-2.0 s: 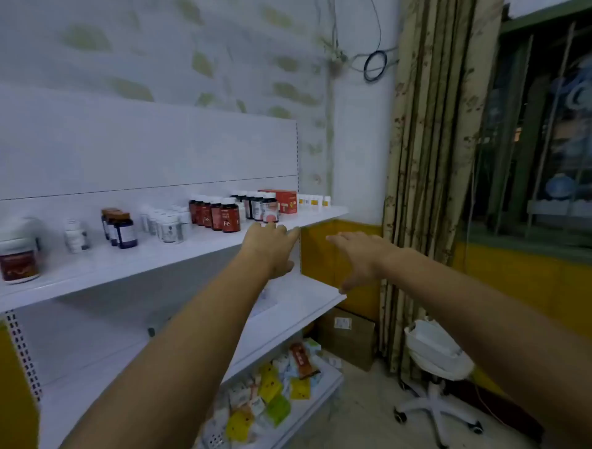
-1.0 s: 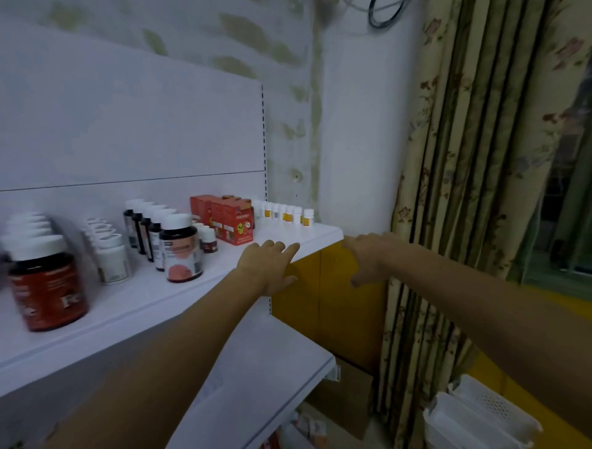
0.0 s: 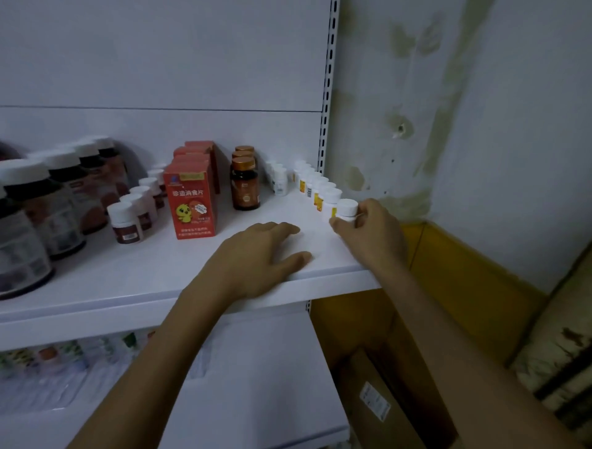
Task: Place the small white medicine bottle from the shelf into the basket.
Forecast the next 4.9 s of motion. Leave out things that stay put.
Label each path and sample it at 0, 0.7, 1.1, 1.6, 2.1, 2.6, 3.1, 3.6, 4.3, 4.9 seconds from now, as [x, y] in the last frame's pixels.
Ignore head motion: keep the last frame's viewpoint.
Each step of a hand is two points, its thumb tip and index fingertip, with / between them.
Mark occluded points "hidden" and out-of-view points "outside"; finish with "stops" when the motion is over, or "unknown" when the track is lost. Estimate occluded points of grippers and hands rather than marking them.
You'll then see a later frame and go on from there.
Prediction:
small white bottle with yellow label: [345, 214] [351, 212] [337, 212] [335, 206] [336, 202] [336, 206] [347, 216] [341, 214] stops
small white bottle with yellow label: [331, 203] [331, 203] [331, 203] [331, 203] [331, 203] [331, 203] [331, 203] [329, 200] [260, 208] [269, 215]
left hand: [311, 251]/[301, 226] [350, 227]/[347, 210] [330, 232]/[331, 201] [330, 212]/[331, 195] [332, 211]/[331, 193] [335, 221]/[329, 202] [331, 226]/[328, 199] [328, 217]/[325, 197] [257, 213]/[257, 199] [256, 209]/[267, 205]
right hand: [329, 216]/[350, 216] [355, 207]/[344, 212] [343, 194]/[333, 207] [343, 195]/[332, 199] [349, 208]/[339, 179] [345, 213]/[343, 189] [335, 214]/[346, 187] [309, 185]/[337, 174] [272, 197]/[262, 209] [279, 213]/[272, 193]

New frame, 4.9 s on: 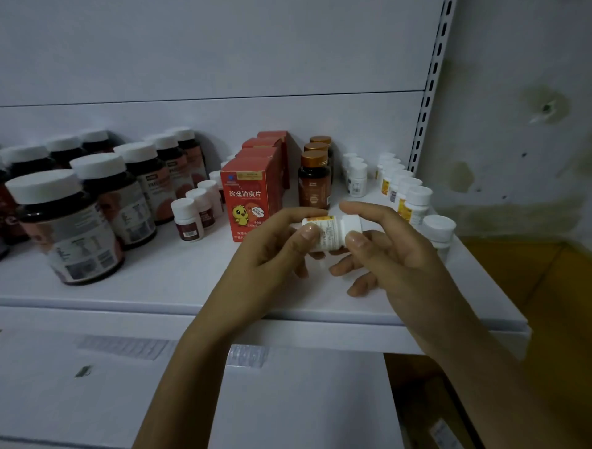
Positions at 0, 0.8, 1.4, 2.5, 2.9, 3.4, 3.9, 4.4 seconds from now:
small white bottle with yellow label: [331, 232] [330, 234] [326, 241] [436, 195] [415, 218] [424, 212] stops
small white bottle with yellow label: [415, 206] [415, 206] [415, 206] [415, 206] [414, 202] [412, 199] [390, 134] [332, 222]
left hand: [314, 225]/[330, 217] [325, 246]/[326, 219] [325, 266]/[323, 233] [381, 189]/[386, 186] [382, 204]/[387, 196] [388, 223]/[404, 217] [388, 156]/[378, 119] [337, 237]/[327, 186]
right hand: [343, 232]/[336, 205] [344, 231]/[343, 208] [342, 236]/[341, 220] [410, 175]/[449, 179] [394, 200]/[435, 195] [397, 184]/[429, 179] [406, 114]/[425, 119] [343, 216]/[333, 206]

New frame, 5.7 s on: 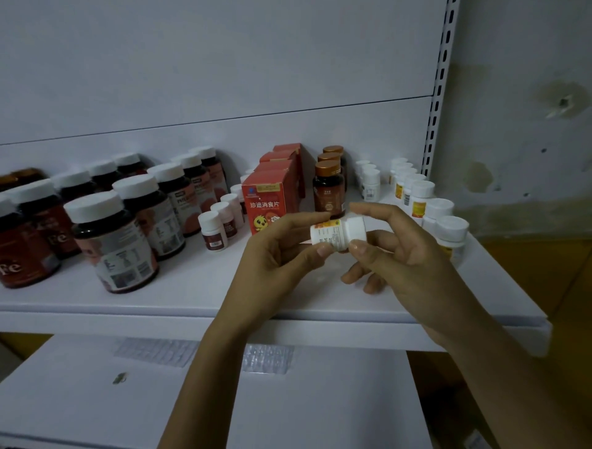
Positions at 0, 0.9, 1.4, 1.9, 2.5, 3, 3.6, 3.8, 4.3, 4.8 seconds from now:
small white bottle with yellow label: [338, 233] [335, 242] [337, 241] [431, 134] [425, 204] stops
small white bottle with yellow label: [421, 198] [421, 198] [421, 198] [421, 198] [419, 198] [418, 197] [391, 148] [332, 208] [332, 238] [319, 240]
left hand: [331, 249]/[335, 216] [333, 262]/[329, 235] [316, 230]/[334, 253] [395, 159]/[401, 148] [416, 214]/[412, 213] [403, 204]/[412, 194] [397, 161]/[394, 128] [344, 227]/[336, 187] [314, 259]/[321, 224] [312, 260]/[309, 223]
right hand: [346, 241]/[347, 208] [348, 248]/[343, 221] [346, 221]/[343, 227] [419, 128]/[434, 118] [405, 200]/[440, 184] [400, 188]/[427, 179] [409, 130]/[430, 134] [347, 206]/[360, 203] [342, 229]/[351, 221] [334, 244]/[329, 225]

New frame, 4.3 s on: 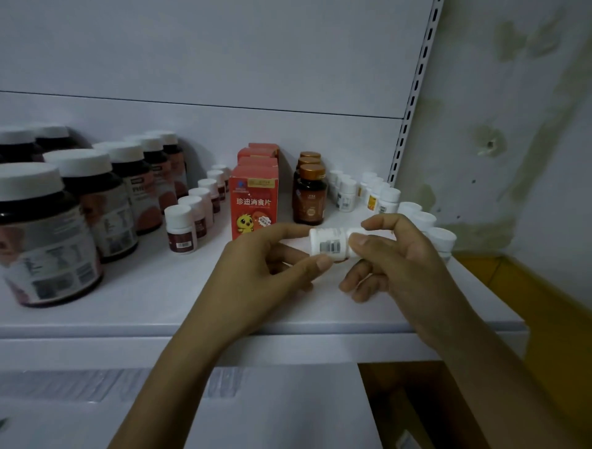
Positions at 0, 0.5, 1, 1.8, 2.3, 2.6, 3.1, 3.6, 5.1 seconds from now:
small white bottle with yellow label: [337, 243] [327, 244] [322, 240] [323, 244] [397, 150] [406, 168] [400, 189] [398, 212] [401, 204]
small white bottle with yellow label: [388, 200] [388, 200] [388, 200] [388, 200] [388, 200] [388, 200] [388, 200] hidden [349, 262]
left hand: [328, 264]/[323, 228] [328, 265]/[316, 224] [310, 254]/[315, 219] [319, 253]/[324, 219] [386, 176]/[394, 134] [396, 198]/[397, 164] [387, 238]/[384, 201] [385, 240]/[383, 207] [348, 291]/[343, 246]
right hand: [347, 234]/[354, 226] [346, 249]/[333, 229] [351, 246]/[333, 225] [344, 249]/[333, 223] [407, 130]/[397, 123] [397, 154]/[405, 152] [385, 168]/[404, 172] [376, 199]/[410, 196] [356, 257]/[345, 245]

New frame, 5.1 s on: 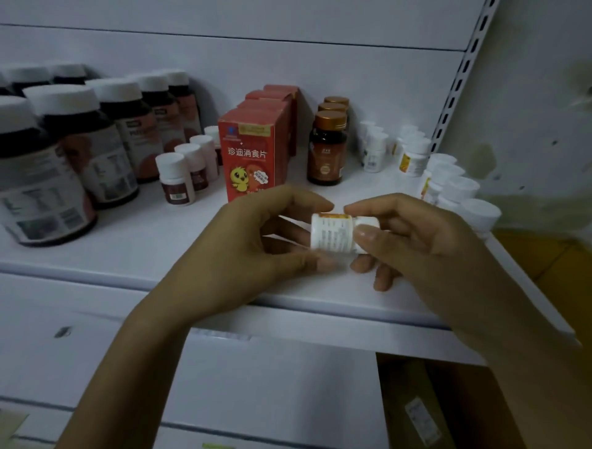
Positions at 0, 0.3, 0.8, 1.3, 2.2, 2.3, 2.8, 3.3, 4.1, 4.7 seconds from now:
small white bottle with yellow label: [343, 233] [345, 232] [342, 229] [340, 227] [446, 128] [445, 128] [428, 157] stops
small white bottle with yellow label: [414, 156] [414, 156] [414, 156] [414, 156] [414, 156] [414, 156] [414, 156] [414, 156] [415, 147] [356, 172]
left hand: [333, 268]/[339, 213] [330, 256]/[337, 214] [340, 246]/[336, 208] [329, 245]/[334, 203] [410, 196]/[412, 160] [415, 200]/[418, 164] [422, 205]/[414, 167] [421, 204]/[416, 166] [412, 182]/[409, 150] [362, 199]/[362, 156]
right hand: [354, 228]/[343, 212] [369, 242]/[356, 201] [373, 240]/[360, 202] [379, 238]/[362, 199] [439, 102]/[450, 105] [436, 101]/[449, 107] [415, 145]/[432, 145] [428, 132]/[440, 145] [413, 130]/[430, 121] [378, 158]/[380, 146]

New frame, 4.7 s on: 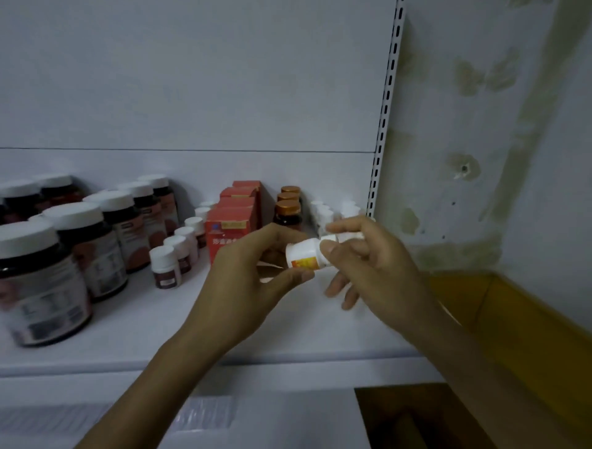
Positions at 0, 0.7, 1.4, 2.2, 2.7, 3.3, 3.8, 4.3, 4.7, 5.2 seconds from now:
small white bottle with yellow label: [311, 253] [305, 286] [296, 285] [292, 286] [287, 291] [365, 183] [360, 217] [359, 218] [359, 218] hidden
small white bottle with yellow label: [350, 218] [350, 218] [350, 218] [350, 218] [350, 218] [350, 218] [350, 218] [348, 213] [354, 178] [318, 239]
left hand: [317, 272]/[313, 243] [299, 298]/[298, 271] [295, 302]/[291, 273] [290, 293]/[290, 255] [291, 305]/[287, 283] [357, 251]/[354, 220] [347, 261]/[347, 238] [351, 255]/[353, 236] [350, 238]/[349, 217] [332, 261]/[325, 218]
right hand: [323, 243]/[324, 235] [322, 282]/[301, 273] [307, 284]/[300, 266] [308, 298]/[306, 269] [305, 300]/[300, 273] [358, 174]/[369, 172] [345, 204]/[361, 203] [338, 207]/[360, 209] [351, 174]/[354, 164] [323, 253]/[332, 218]

